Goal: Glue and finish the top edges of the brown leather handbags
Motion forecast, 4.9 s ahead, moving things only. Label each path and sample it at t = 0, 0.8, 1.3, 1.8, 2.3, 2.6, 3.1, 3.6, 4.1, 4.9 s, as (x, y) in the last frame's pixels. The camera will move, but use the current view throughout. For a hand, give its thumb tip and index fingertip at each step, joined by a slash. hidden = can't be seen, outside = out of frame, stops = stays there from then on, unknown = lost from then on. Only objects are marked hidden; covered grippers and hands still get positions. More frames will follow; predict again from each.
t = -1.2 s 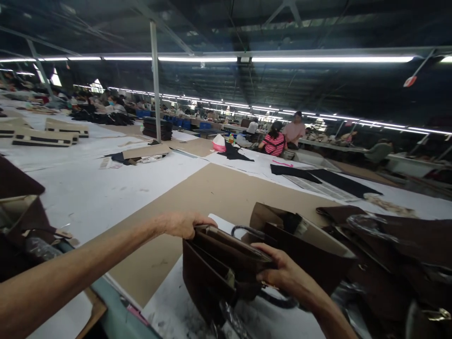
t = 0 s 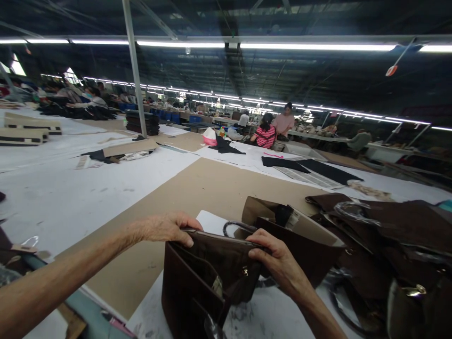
brown leather handbag: (208, 282) (207, 286) (201, 286) (194, 288) (194, 290) (201, 290) (209, 280) (208, 280) (202, 283) (203, 283)
left hand: (190, 247)/(205, 244) (193, 248)/(203, 248) (191, 248)/(202, 247) (186, 252)/(197, 238) (195, 233)/(205, 232) (196, 242)/(216, 223) (189, 238)/(209, 233) (202, 232)/(200, 235) (201, 225)/(201, 230) (204, 221)/(205, 227)
right hand: (251, 250)/(246, 251) (239, 245)/(236, 244) (228, 242)/(223, 239) (217, 239)/(215, 240) (224, 253)/(221, 261) (229, 245)/(226, 251) (232, 236)/(233, 245) (229, 243)/(229, 242) (222, 235)/(222, 238) (220, 230)/(223, 233)

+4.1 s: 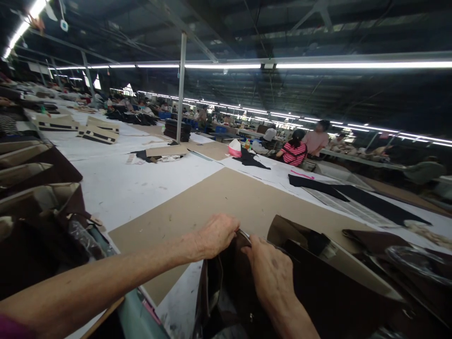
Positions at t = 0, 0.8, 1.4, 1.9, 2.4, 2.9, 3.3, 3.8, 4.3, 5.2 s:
brown leather handbag: (232, 290) (233, 291) (233, 288) (237, 284) (238, 285) (241, 288) (243, 288) (242, 284) (235, 278) (234, 280)
left hand: (231, 233)/(231, 238) (234, 230)/(235, 236) (233, 232)/(231, 234) (232, 244)/(231, 240) (239, 235)/(236, 238) (240, 232)/(235, 236) (239, 231)/(233, 236) (238, 232)/(232, 236) (238, 231)/(234, 235) (234, 231)/(235, 236)
right hand: (251, 248)/(250, 251) (248, 243)/(251, 246) (247, 234)/(247, 243) (244, 233)/(246, 242) (246, 233)/(246, 242) (285, 288)/(285, 274) (286, 282)/(281, 274) (281, 272)/(276, 271) (256, 243)/(257, 252) (234, 239)/(230, 226)

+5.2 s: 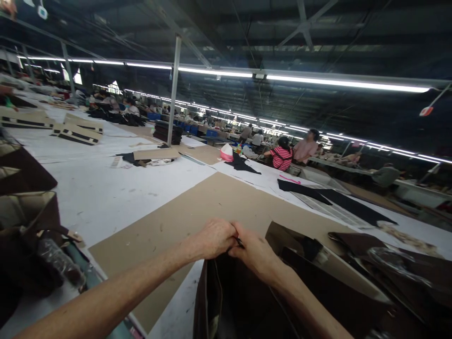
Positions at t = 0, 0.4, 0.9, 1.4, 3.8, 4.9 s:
brown leather handbag: (237, 297) (251, 302) (253, 315) (252, 312) (251, 312) (258, 322)
left hand: (234, 242)/(235, 247) (249, 298)/(232, 229) (237, 276)/(244, 273) (261, 270)/(266, 269) (234, 292)/(233, 277) (233, 269)/(232, 275)
right hand: (235, 251)/(230, 237) (269, 256)/(260, 259) (292, 299)/(283, 295) (282, 278)/(278, 284) (284, 293)/(282, 299) (283, 289)/(279, 300)

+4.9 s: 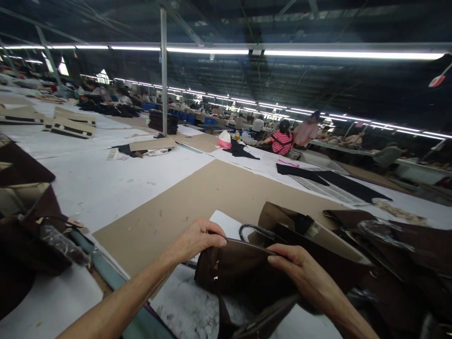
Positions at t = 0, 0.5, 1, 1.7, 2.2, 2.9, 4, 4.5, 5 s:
brown leather handbag: (246, 284) (250, 285) (250, 286) (248, 291) (242, 282) (232, 287) (232, 242) (242, 286) (249, 310)
left hand: (223, 243)/(224, 248) (240, 239)/(241, 248) (252, 244)/(251, 249) (249, 246)/(252, 253) (216, 237)/(216, 248) (208, 245)/(216, 251) (197, 233)/(199, 202) (207, 250)/(229, 234) (233, 264)/(249, 262)
right hand: (270, 257)/(267, 267) (271, 256)/(268, 265) (269, 255)/(267, 259) (255, 248)/(262, 264) (257, 246)/(265, 264) (217, 244)/(221, 258) (270, 245)/(258, 233) unknown

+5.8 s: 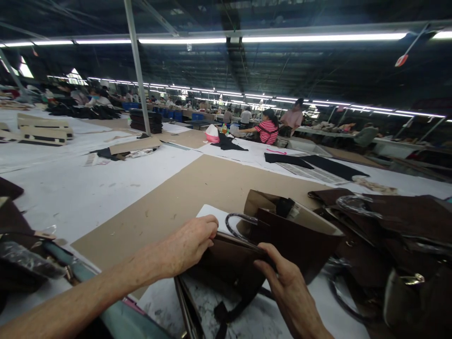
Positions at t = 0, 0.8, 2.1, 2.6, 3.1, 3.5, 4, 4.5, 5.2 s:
brown leather handbag: (222, 280) (222, 275) (217, 273) (213, 276) (209, 274) (202, 274) (222, 261) (219, 264) (220, 270)
left hand: (210, 243)/(207, 246) (209, 238)/(205, 244) (207, 236)/(206, 241) (208, 240)/(206, 233) (196, 257)/(200, 244) (197, 229)/(202, 223) (202, 228)/(214, 226) (210, 229)/(213, 233) (209, 233)/(210, 239)
right hand: (258, 260)/(256, 249) (256, 246)/(251, 240) (240, 238)/(237, 244) (225, 233)/(225, 244) (229, 238)/(229, 247) (232, 246)/(234, 255) (260, 242)/(261, 253) (256, 237)/(252, 237) (244, 231)/(246, 244)

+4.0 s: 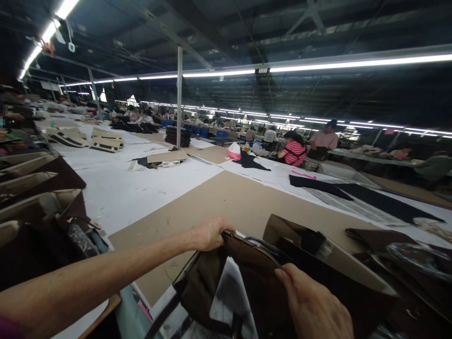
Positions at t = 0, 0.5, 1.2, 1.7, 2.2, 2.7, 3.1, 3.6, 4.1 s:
brown leather handbag: (237, 287) (233, 290) (235, 297) (227, 298) (232, 300) (234, 302) (232, 299) (229, 297) (230, 295)
left hand: (219, 246)/(231, 247) (227, 249)/(230, 254) (226, 252)/(227, 259) (228, 250)/(227, 256) (235, 256)/(240, 255) (231, 253)/(231, 258) (227, 246)/(227, 251) (227, 247)/(229, 253) (236, 252)/(229, 255)
right hand: (281, 276)/(282, 290) (277, 269)/(272, 269) (263, 259)/(264, 274) (252, 256)/(250, 261) (250, 254)/(252, 264) (251, 255)/(253, 266) (250, 254)/(251, 261) (242, 249)/(242, 260) (240, 249)/(241, 261)

